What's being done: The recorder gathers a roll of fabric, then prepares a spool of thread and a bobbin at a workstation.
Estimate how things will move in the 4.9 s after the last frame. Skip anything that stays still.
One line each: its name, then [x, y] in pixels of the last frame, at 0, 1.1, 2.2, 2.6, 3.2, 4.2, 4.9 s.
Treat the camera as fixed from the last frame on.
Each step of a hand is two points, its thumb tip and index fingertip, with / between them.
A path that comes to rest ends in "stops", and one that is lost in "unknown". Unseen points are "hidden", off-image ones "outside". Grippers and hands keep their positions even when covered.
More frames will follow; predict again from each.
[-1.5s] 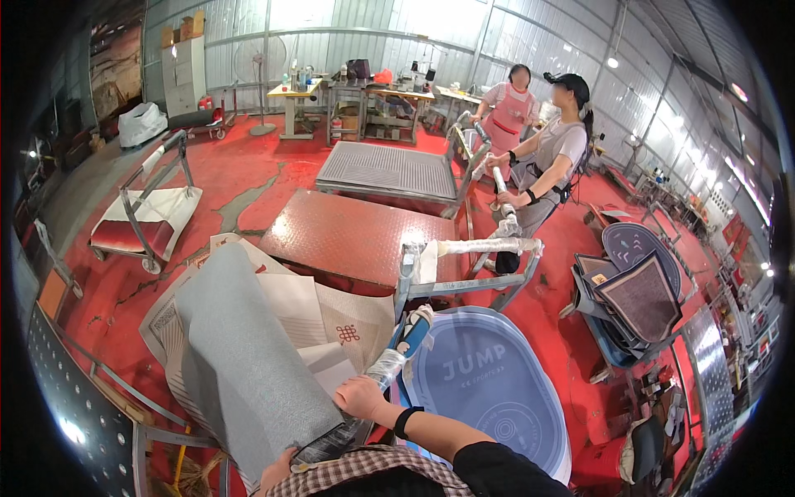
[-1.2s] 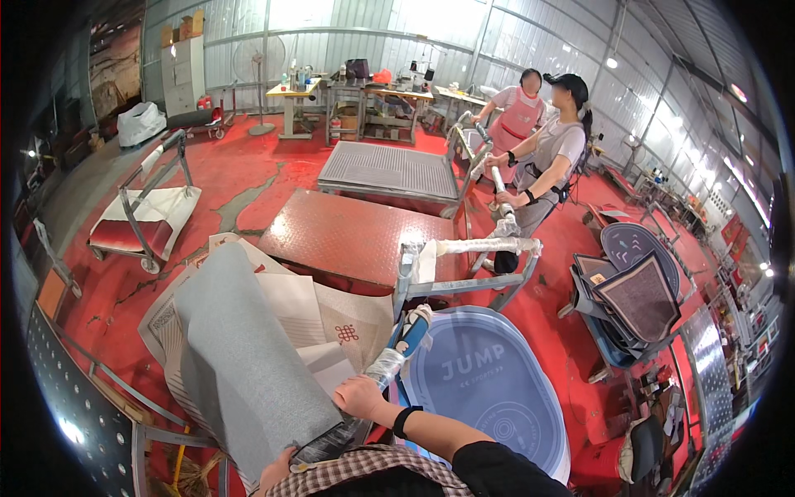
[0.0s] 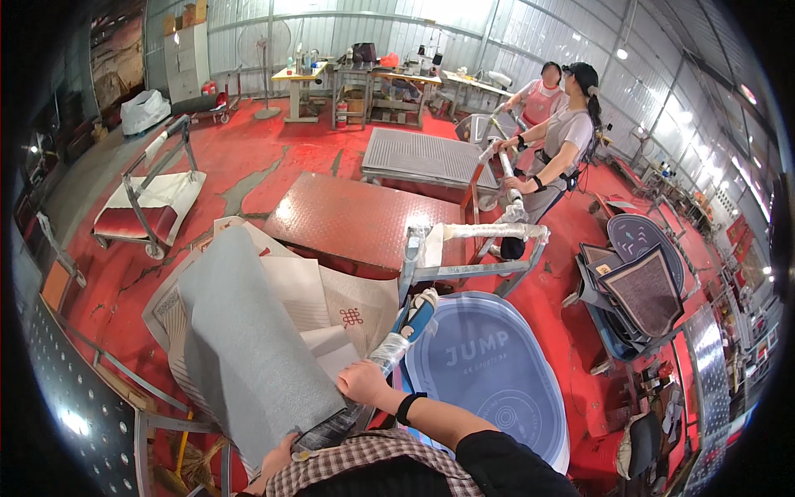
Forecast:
cart loaded with grey and beige mats: [271, 342] [278, 337] [261, 346] [251, 352] [242, 353] [248, 334] [245, 321]
left hand: [307, 453]/[294, 435] [309, 450]/[298, 430] [310, 455]/[294, 434] [316, 454]/[298, 435] [302, 471]/[282, 459] [313, 442]/[297, 436] [304, 438]/[292, 431]
right hand: [342, 379]/[350, 382] [348, 377]/[354, 381] [341, 380]/[350, 383] [344, 377]/[351, 380] [343, 380]/[352, 380] [352, 347]/[360, 349] [344, 342]/[352, 344]

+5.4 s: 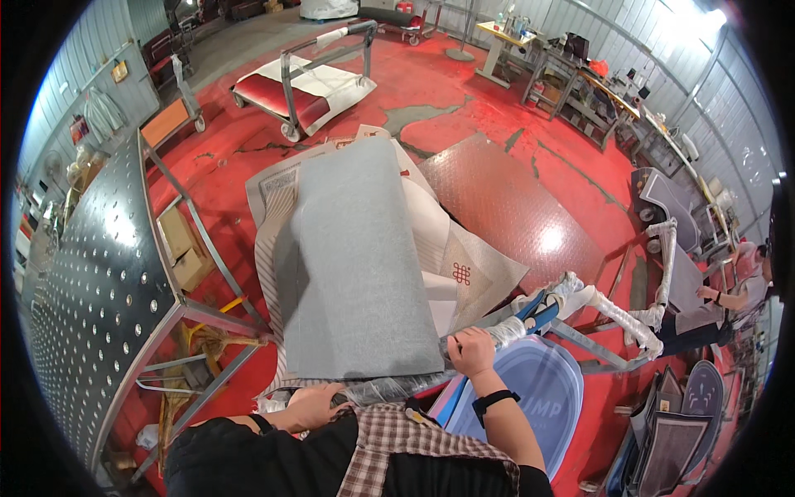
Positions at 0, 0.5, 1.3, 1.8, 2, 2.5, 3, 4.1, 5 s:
cart loaded with grey and beige mats: [363, 263] [377, 245] [385, 215] [384, 203] [385, 202] [383, 191] [362, 143] [309, 101] [307, 100]
left hand: [349, 405]/[341, 388] [370, 394]/[359, 378] [388, 354]/[374, 343] [393, 343]/[381, 333] [397, 336]/[381, 329] [391, 324]/[379, 320] [363, 239]/[351, 238] [282, 148]/[277, 151] [266, 151]/[266, 152]
right hand: [451, 339]/[458, 344] [467, 320]/[473, 325] [472, 277]/[480, 283] [473, 263]/[482, 268] [469, 275]/[477, 275] [490, 255]/[497, 254] [456, 172]/[462, 174] [375, 110]/[387, 118] [303, 140]/[306, 140]

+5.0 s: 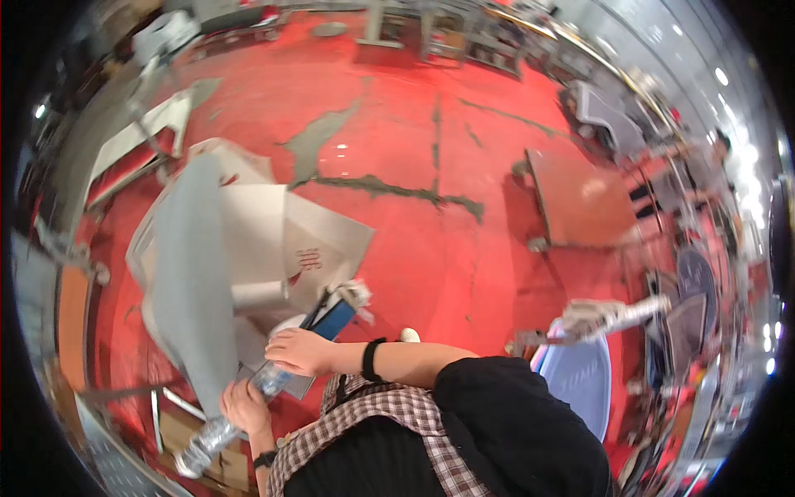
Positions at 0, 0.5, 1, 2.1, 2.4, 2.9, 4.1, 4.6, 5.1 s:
cart loaded with grey and beige mats: [230, 273] [225, 275] [149, 215] stops
cart loaded with blue oval mats: [578, 379] [576, 371] [592, 333] [543, 290] [532, 246] [483, 133] [334, 22] [302, 11] [256, 3]
cart with red and white covering: [139, 147] [139, 147] [139, 147] [139, 147] [139, 147] [139, 147] [139, 147] [139, 147] [156, 46]
left hand: [249, 384]/[246, 381] [240, 397]/[222, 387] [285, 273]/[266, 255] [362, 109]/[358, 105] [330, 137]/[324, 138] [295, 53]/[292, 53] [215, 48]/[214, 50] [176, 43]/[171, 41] [175, 48]/[165, 46]
right hand: [290, 359]/[291, 352] [613, 331]/[610, 339] [597, 321]/[591, 320] [597, 298]/[592, 308] [595, 241]/[591, 252] [517, 137]/[515, 147] [356, 41]/[361, 47] [314, 33]/[320, 36] [287, 26]/[293, 23]

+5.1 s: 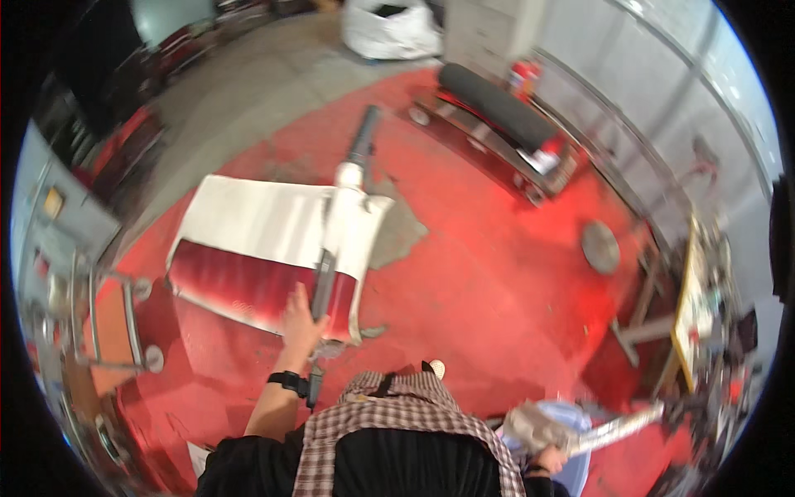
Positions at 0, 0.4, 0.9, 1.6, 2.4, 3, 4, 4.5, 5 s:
cart loaded with blue oval mats: [553, 447] [518, 472] outside stops
cart with red and white covering: [273, 255] [264, 243] [251, 245] [212, 241] [182, 198] [169, 179] [131, 203] stops
left hand: [327, 314]/[300, 279] [330, 315]/[311, 294] [303, 337]/[289, 319] [199, 335]/[198, 333] [186, 188]/[184, 187] [165, 165]/[164, 171] [87, 237]/[89, 242] [75, 248]/[76, 251] [83, 272]/[84, 275]
right hand: [551, 447]/[560, 452] [497, 251]/[513, 231] [348, 209]/[333, 201] [249, 215]/[236, 206] [217, 129]/[206, 124] [201, 119]/[195, 120] [176, 158]/[178, 158] [114, 202]/[115, 204] [116, 213]/[118, 214]

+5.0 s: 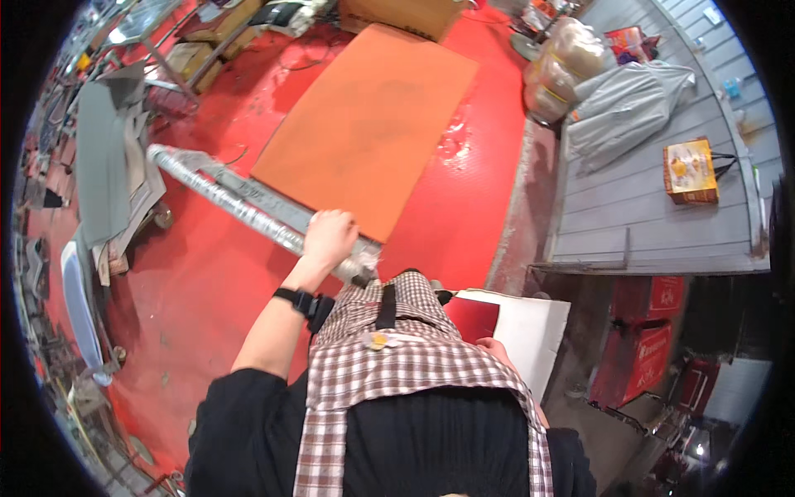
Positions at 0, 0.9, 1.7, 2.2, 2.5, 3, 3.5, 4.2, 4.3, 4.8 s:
left hand: [355, 223]/[351, 220] [433, 150]/[425, 142] [469, 34]/[461, 35] [476, 19]/[472, 20] [457, 13]/[457, 16] outside outside outside outside outside
right hand: [477, 345]/[477, 340] [547, 171]/[544, 170] [562, 123]/[560, 126] [561, 28]/[560, 29] [534, 0]/[532, 1] [528, 3]/[527, 6] outside outside outside outside

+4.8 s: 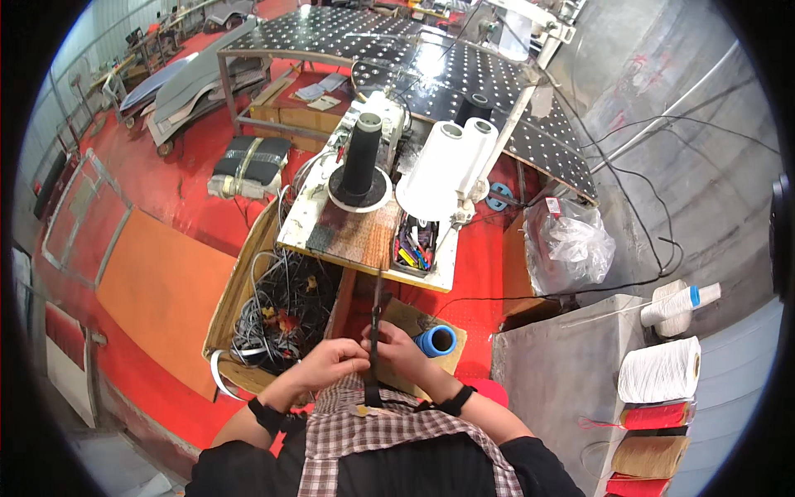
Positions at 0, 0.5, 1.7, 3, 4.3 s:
black-handled scissors: [375, 321] [422, 362] [444, 335] [437, 382] [444, 345]
left hand: [363, 356]/[365, 354] [414, 161]/[412, 154] [392, 178]/[395, 180] [323, 290]/[324, 293] [325, 325]/[327, 329]
right hand: [367, 343]/[365, 335] [414, 378]/[417, 369] [433, 346]/[426, 345] [420, 393]/[438, 379] [431, 357]/[456, 360]

